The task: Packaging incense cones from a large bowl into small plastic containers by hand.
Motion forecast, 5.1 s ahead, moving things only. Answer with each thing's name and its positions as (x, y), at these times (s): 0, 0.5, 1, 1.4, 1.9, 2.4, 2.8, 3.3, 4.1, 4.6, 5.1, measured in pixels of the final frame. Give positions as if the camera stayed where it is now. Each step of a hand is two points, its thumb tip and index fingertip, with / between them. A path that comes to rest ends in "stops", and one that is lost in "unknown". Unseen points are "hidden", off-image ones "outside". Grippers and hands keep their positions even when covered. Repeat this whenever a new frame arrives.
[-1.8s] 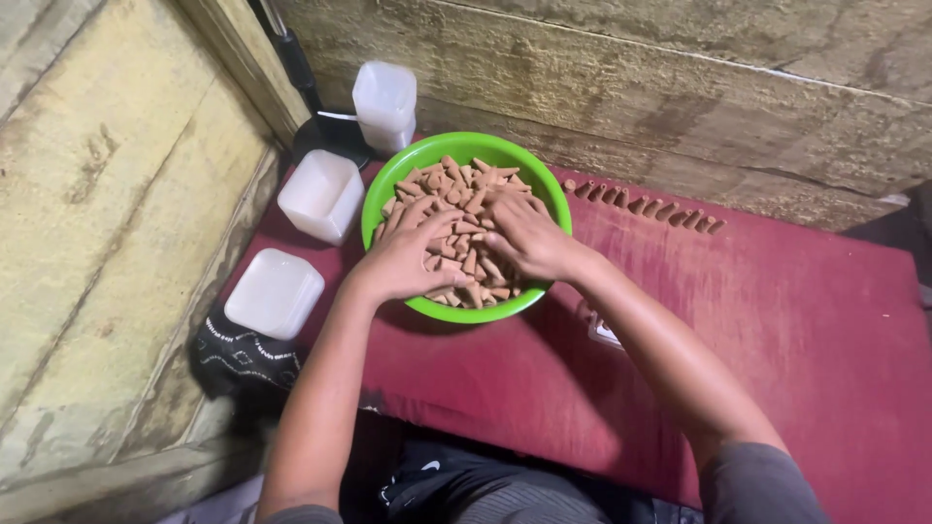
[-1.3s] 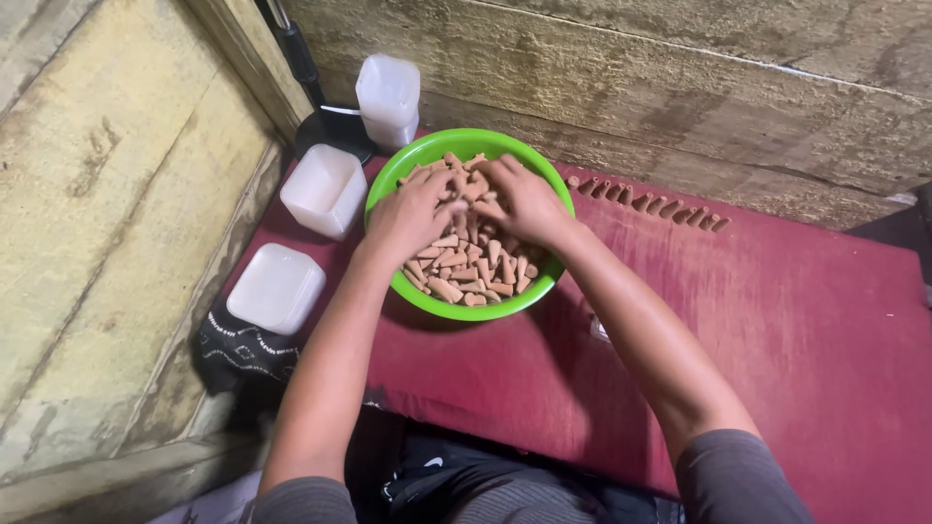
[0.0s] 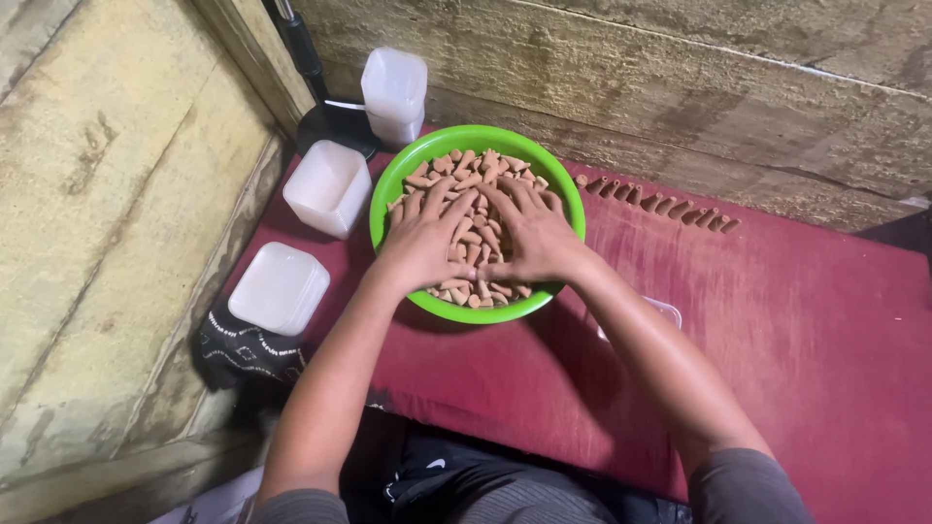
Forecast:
tan incense cone: hidden hidden hidden hidden hidden hidden (528, 198) (518, 233) (727, 274) (663, 321) (637, 325)
tan incense cone: hidden hidden hidden hidden hidden hidden (429, 250) (436, 242) (574, 271) (637, 315) hidden
left hand: (474, 278)/(472, 191) (471, 260)/(465, 176) (460, 224)/(461, 198) (448, 228)/(464, 185) (460, 222)/(467, 196) (442, 250)/(430, 232) (445, 254)/(437, 238) (440, 240)/(436, 231) (571, 267)/(575, 246) (637, 321)/(641, 314) (619, 329)/(618, 325)
right hand: (476, 285)/(478, 186) (475, 240)/(480, 168) (485, 201)/(493, 194) (507, 209)/(500, 193) (489, 224)/(494, 201) (528, 204)/(518, 187) (533, 207)/(525, 196) (512, 249)/(512, 240) (733, 274)/(747, 258) (671, 321)/(671, 317) (644, 349)/(646, 335)

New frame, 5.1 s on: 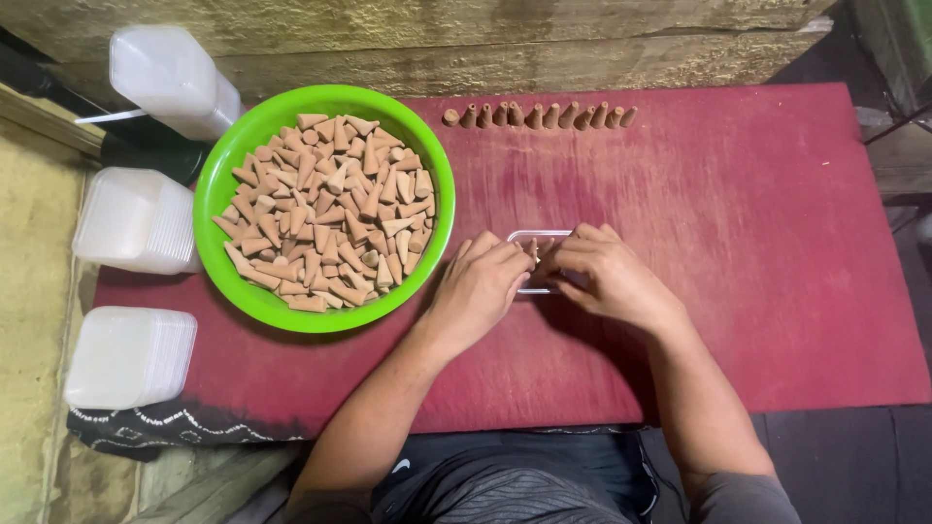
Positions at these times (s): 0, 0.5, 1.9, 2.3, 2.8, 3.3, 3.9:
left hand: (527, 276)/(526, 272) (523, 278)/(517, 276) (520, 277)/(513, 273) (517, 252)/(524, 247) stops

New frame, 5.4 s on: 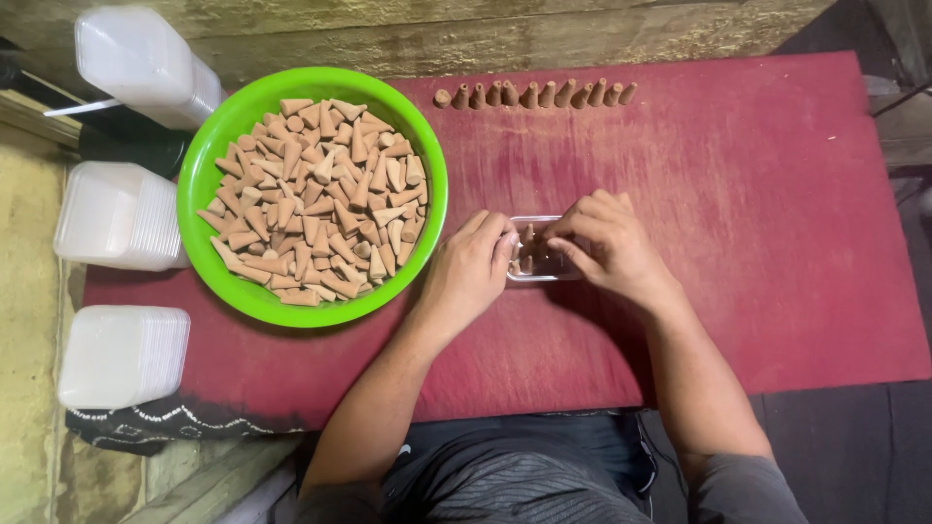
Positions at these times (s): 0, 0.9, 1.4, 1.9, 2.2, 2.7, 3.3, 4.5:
tan incense cone: hidden hidden hidden hidden hidden hidden (292, 122) (279, 184)
left hand: (512, 236)/(510, 243) (275, 305)/(272, 284) (274, 293)/(247, 246) (362, 189)/(336, 144) (351, 252)/(335, 201) (283, 193)/(281, 173) (294, 147)/(308, 107) (279, 196)/(271, 176)
right hand: (551, 244)/(555, 240) (436, 227)/(423, 210) (368, 185)/(388, 169) (370, 173)/(395, 166) (371, 176)/(396, 166) (373, 180)/(394, 166) (371, 179)/(393, 166) (426, 176)/(443, 159)

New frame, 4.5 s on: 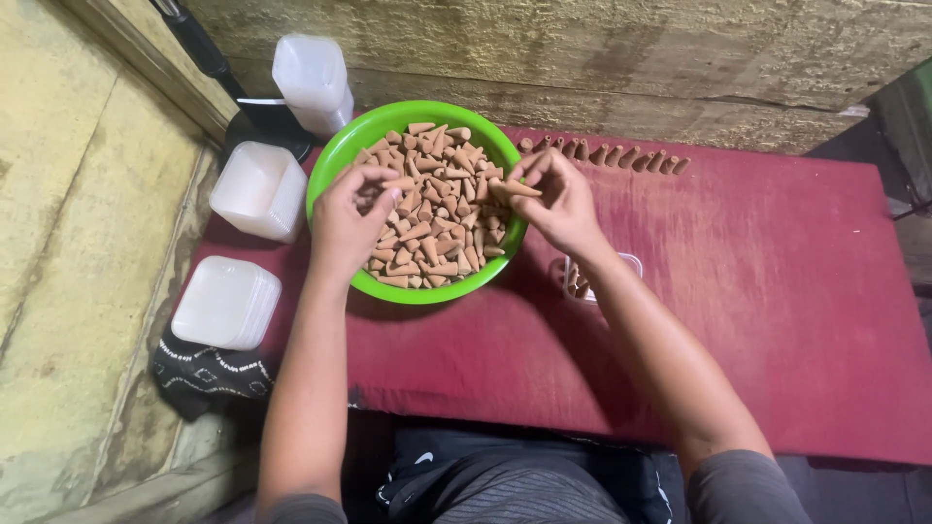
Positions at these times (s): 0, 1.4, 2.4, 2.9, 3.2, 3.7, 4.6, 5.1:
tan incense cone: (521, 189) (625, 287) (611, 287) (612, 286) (612, 287) (611, 287) hidden hidden
tan incense cone: (399, 183) (609, 287) hidden hidden hidden hidden hidden hidden
left hand: (395, 193)/(395, 175) (609, 287)/(611, 279) (608, 288)/(597, 288) (594, 293)/(594, 288) (598, 294)/(599, 285) (597, 294)/(596, 289) (599, 292)/(596, 286) (602, 289)/(601, 279)
right hand: (512, 199)/(530, 186) (636, 291)/(636, 284) (618, 305)/(622, 296) (619, 304)/(624, 297) (616, 304)/(623, 298) (615, 306)/(618, 296) (627, 301)/(632, 304) (618, 306)/(622, 304)

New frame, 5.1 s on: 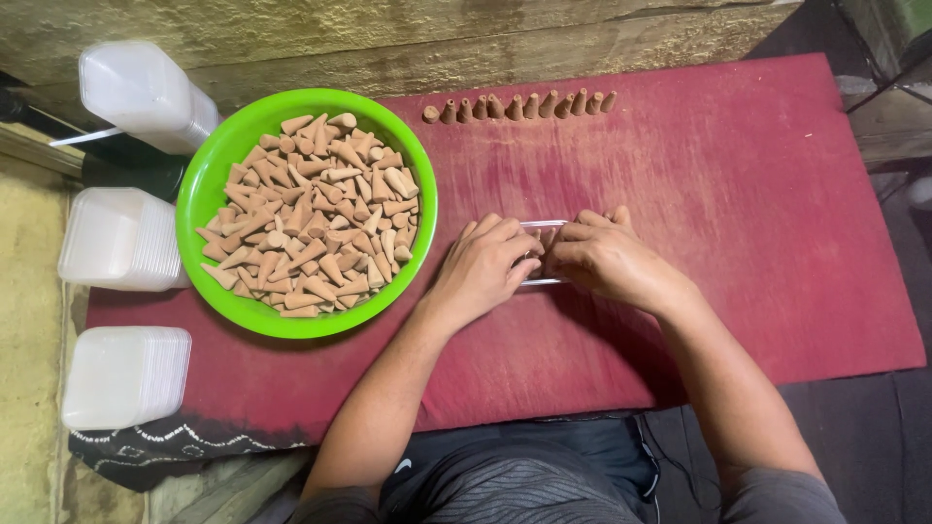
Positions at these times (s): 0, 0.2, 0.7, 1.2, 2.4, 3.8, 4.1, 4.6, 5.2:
left hand: (537, 267)/(534, 256) (537, 267)/(535, 254) (537, 265)/(538, 253) (536, 264)/(535, 254) (535, 264)/(534, 253) (535, 248)/(516, 267) (497, 282)/(503, 277) (335, 334)/(312, 318) (279, 320)/(281, 319)
right hand: (561, 278)/(564, 275) (564, 282)/(566, 274) (566, 281)/(570, 269) (569, 277)/(572, 263) (570, 280)/(570, 269) (578, 246)/(591, 253) (594, 252)/(576, 237) (469, 245)/(465, 238) (370, 200)/(370, 176)

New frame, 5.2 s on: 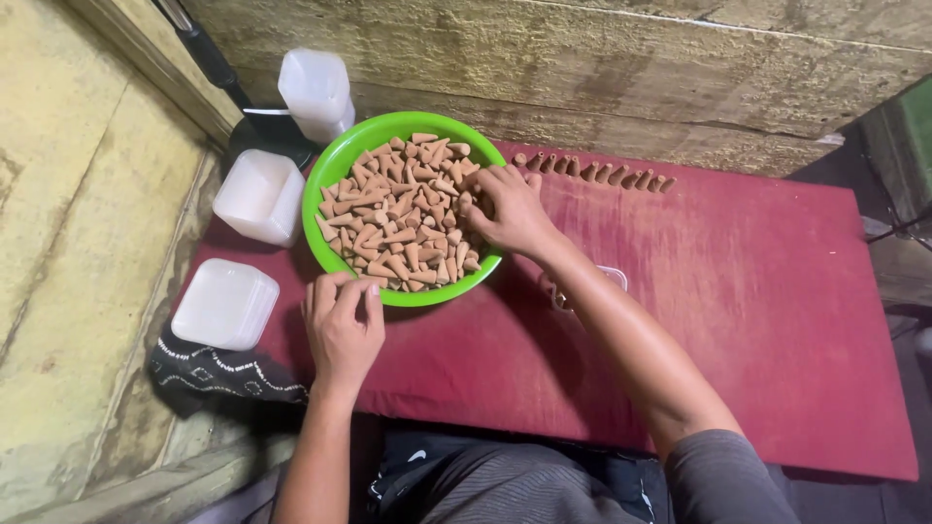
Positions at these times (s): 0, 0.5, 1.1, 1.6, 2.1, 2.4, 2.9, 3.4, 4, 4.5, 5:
tan incense cone: hidden hidden (467, 181) (464, 185) (544, 192) (635, 235) (618, 273) (604, 277) (604, 278) (612, 284) hidden
tan incense cone: hidden hidden (349, 219) (337, 219) (369, 213) (386, 218) (492, 237) (490, 239) (493, 241) (527, 260) (616, 274)
left hand: (376, 285)/(377, 285) (412, 245)/(408, 231) (341, 218)/(352, 210) (340, 215)/(339, 211) (370, 221)/(364, 205) (388, 226)/(381, 211) (499, 245)/(497, 227) (495, 248)/(494, 231) (497, 253)/(496, 234) (530, 271)/(538, 248) (616, 283)/(627, 251)
right hand: (464, 210)/(469, 192) (461, 192)/(462, 189) (477, 183)/(465, 173) (467, 187)/(452, 172) (550, 192)/(540, 169) (635, 240)/(641, 220) (610, 281)/(615, 267) (604, 286)/(612, 277) (604, 290)/(614, 283) (627, 283)/(626, 276) (621, 281)/(630, 258)

